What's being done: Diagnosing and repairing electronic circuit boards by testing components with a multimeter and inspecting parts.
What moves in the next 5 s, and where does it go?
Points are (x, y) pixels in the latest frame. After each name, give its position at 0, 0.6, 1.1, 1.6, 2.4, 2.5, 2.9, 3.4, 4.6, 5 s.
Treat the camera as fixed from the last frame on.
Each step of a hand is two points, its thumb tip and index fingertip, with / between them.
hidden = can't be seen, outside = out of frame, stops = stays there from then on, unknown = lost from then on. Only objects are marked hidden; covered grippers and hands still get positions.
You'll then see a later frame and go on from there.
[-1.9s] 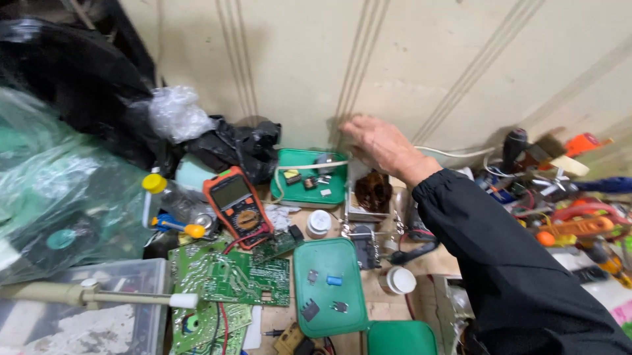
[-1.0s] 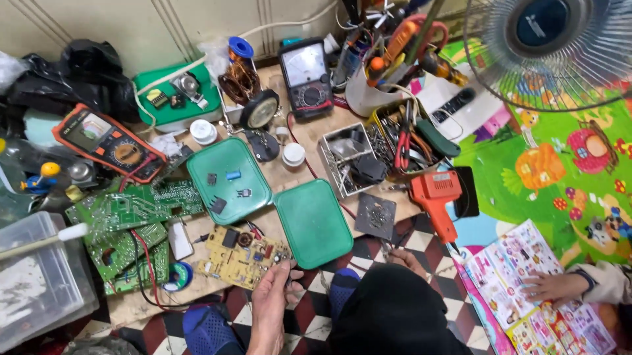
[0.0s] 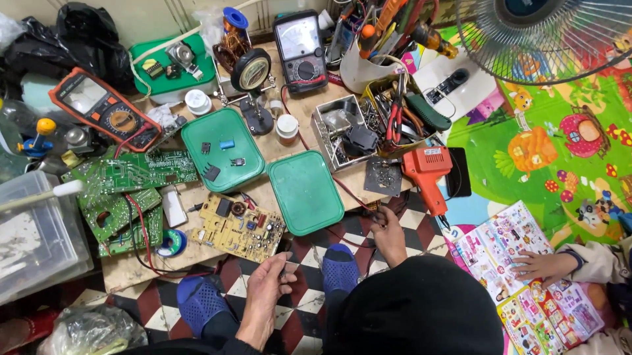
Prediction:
red multimeter probe with lead: hidden (376, 223) (390, 226) (304, 252) (308, 279) (388, 197) (396, 193) (421, 197) (399, 271) (413, 273)
black multimeter probe with lead: hidden hidden (366, 245) (353, 252) (334, 267) (356, 254) (387, 245) (398, 249) (396, 266) (404, 265)
left hand: (280, 259)/(290, 255) (307, 271)/(318, 262) (391, 247)/(386, 229) (368, 248)/(367, 241) (329, 294)/(327, 287) (344, 270)/(337, 243) (405, 221)/(385, 237) (431, 198)/(426, 188) (396, 285)/(381, 290) (398, 276)/(392, 270)
right hand: (375, 227)/(380, 210) (382, 237)/(377, 239) (406, 203)/(401, 202) (404, 182)/(409, 183) (421, 156)/(415, 158) (418, 156)/(411, 156) (440, 167)/(411, 167) (404, 229)/(401, 248) (471, 213)/(437, 208) (508, 191)/(472, 185)

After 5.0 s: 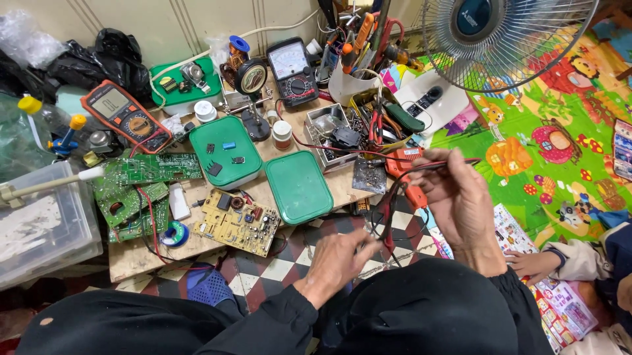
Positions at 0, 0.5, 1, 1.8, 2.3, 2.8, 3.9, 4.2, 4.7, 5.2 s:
red multimeter probe with lead: (388, 239) (393, 253) (342, 200) (315, 184) (314, 230) (273, 256) (238, 203) (241, 202) (268, 205) (274, 203)
black multimeter probe with lead: (380, 232) (385, 239) (372, 234) (375, 210) (312, 201) (261, 226) (279, 190) (257, 210) (275, 210) (279, 207)
left hand: (378, 247)/(373, 245) (394, 253)/(391, 248) (377, 244)/(352, 260) (329, 180)/(348, 182) (325, 242)/(318, 249) (276, 253)/(280, 255) (243, 209)/(253, 204) (237, 203)/(251, 201) (234, 216)/(238, 199) (243, 214)/(254, 208)
right hand: (455, 153)/(427, 152) (448, 145)/(417, 148) (455, 141)/(423, 144) (450, 197)/(423, 201) (367, 201)/(361, 188) (264, 206)/(255, 211) (270, 197)/(271, 195) (246, 219)/(251, 206) (262, 216)/(261, 228) (264, 213)/(260, 220)

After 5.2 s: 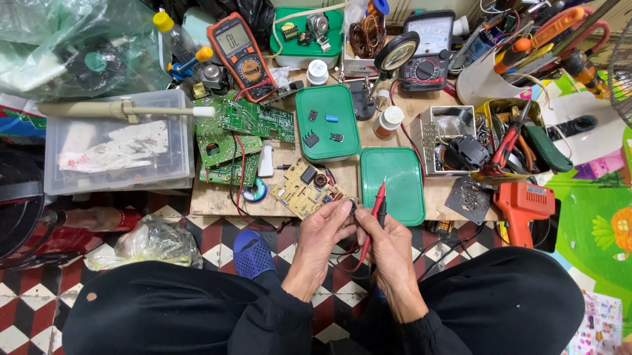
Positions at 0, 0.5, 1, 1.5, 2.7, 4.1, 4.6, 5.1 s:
red multimeter probe with lead: (377, 205) (344, 224) stops
black multimeter probe with lead: (382, 212) (354, 237) stops
small round black component: (352, 205) (334, 196) (319, 195) (323, 193) (323, 197) (333, 194) (333, 192) (327, 194)
left hand: (346, 207)/(355, 201) (332, 204)/(331, 193) (323, 202)/(319, 193) (327, 203)/(327, 186) (327, 207)/(330, 191) (335, 209)/(334, 193) (333, 209)/(334, 192) (328, 207)/(334, 195)
right hand: (364, 212)/(356, 216) (343, 243)/(340, 229) (339, 246)/(336, 231) stops

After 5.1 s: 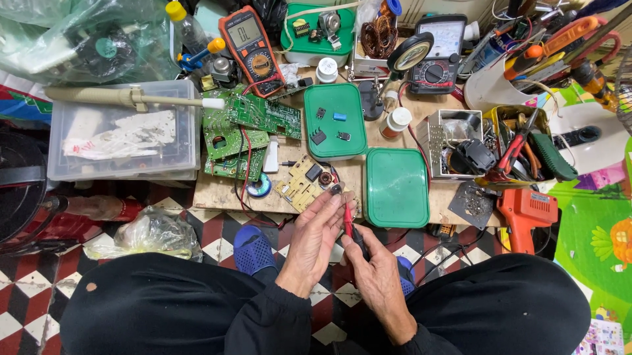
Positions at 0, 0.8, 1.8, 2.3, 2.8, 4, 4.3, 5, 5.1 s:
red multimeter probe with lead: (348, 221) (348, 224) (395, 237) (375, 205) stops
black multimeter probe with lead: (357, 238) (358, 236) (405, 235) (414, 185) (407, 196) (399, 200) stops
small round black component: (336, 189) (337, 189) (404, 194) stops
left hand: (336, 203)/(342, 191) (337, 202)/(343, 193) (398, 216)/(400, 220) (391, 205)/(390, 202) (385, 203)/(384, 194) (383, 202)/(386, 198) stops
right hand: (346, 243)/(343, 228) (346, 242)/(340, 230) (394, 238)/(390, 224) (417, 192)/(409, 178) (413, 205)/(402, 190) (405, 210)/(396, 195) (403, 210)/(393, 195) stops

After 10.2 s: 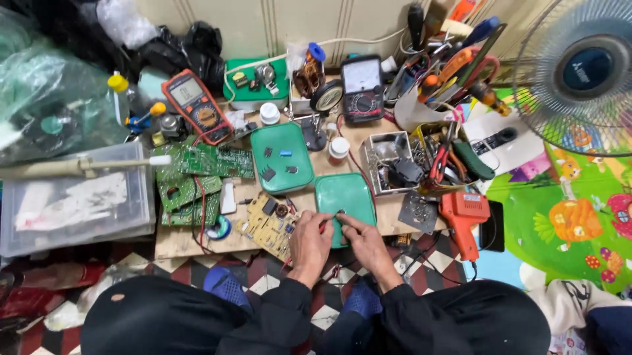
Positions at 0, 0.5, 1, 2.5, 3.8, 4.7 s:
red multimeter probe with lead: (323, 227) (323, 223) (323, 223) (315, 221) (336, 179) (342, 193)
black multimeter probe with lead: (342, 221) (342, 220) (342, 222) (340, 226) (346, 177) (358, 203)
small round black component: (341, 213) (341, 213) (341, 213) (341, 213) (293, 224) hidden
left hand: (328, 224)/(332, 219) (329, 221)/(331, 216) (329, 222)/(332, 217) (327, 217)/(323, 212) (289, 223)/(294, 222) (264, 249)/(267, 252)
right hand: (344, 230)/(334, 217) (343, 232)/(336, 215) (342, 233)/(336, 217) (343, 234)/(337, 219) (331, 207)/(336, 195) (288, 228)/(292, 227)

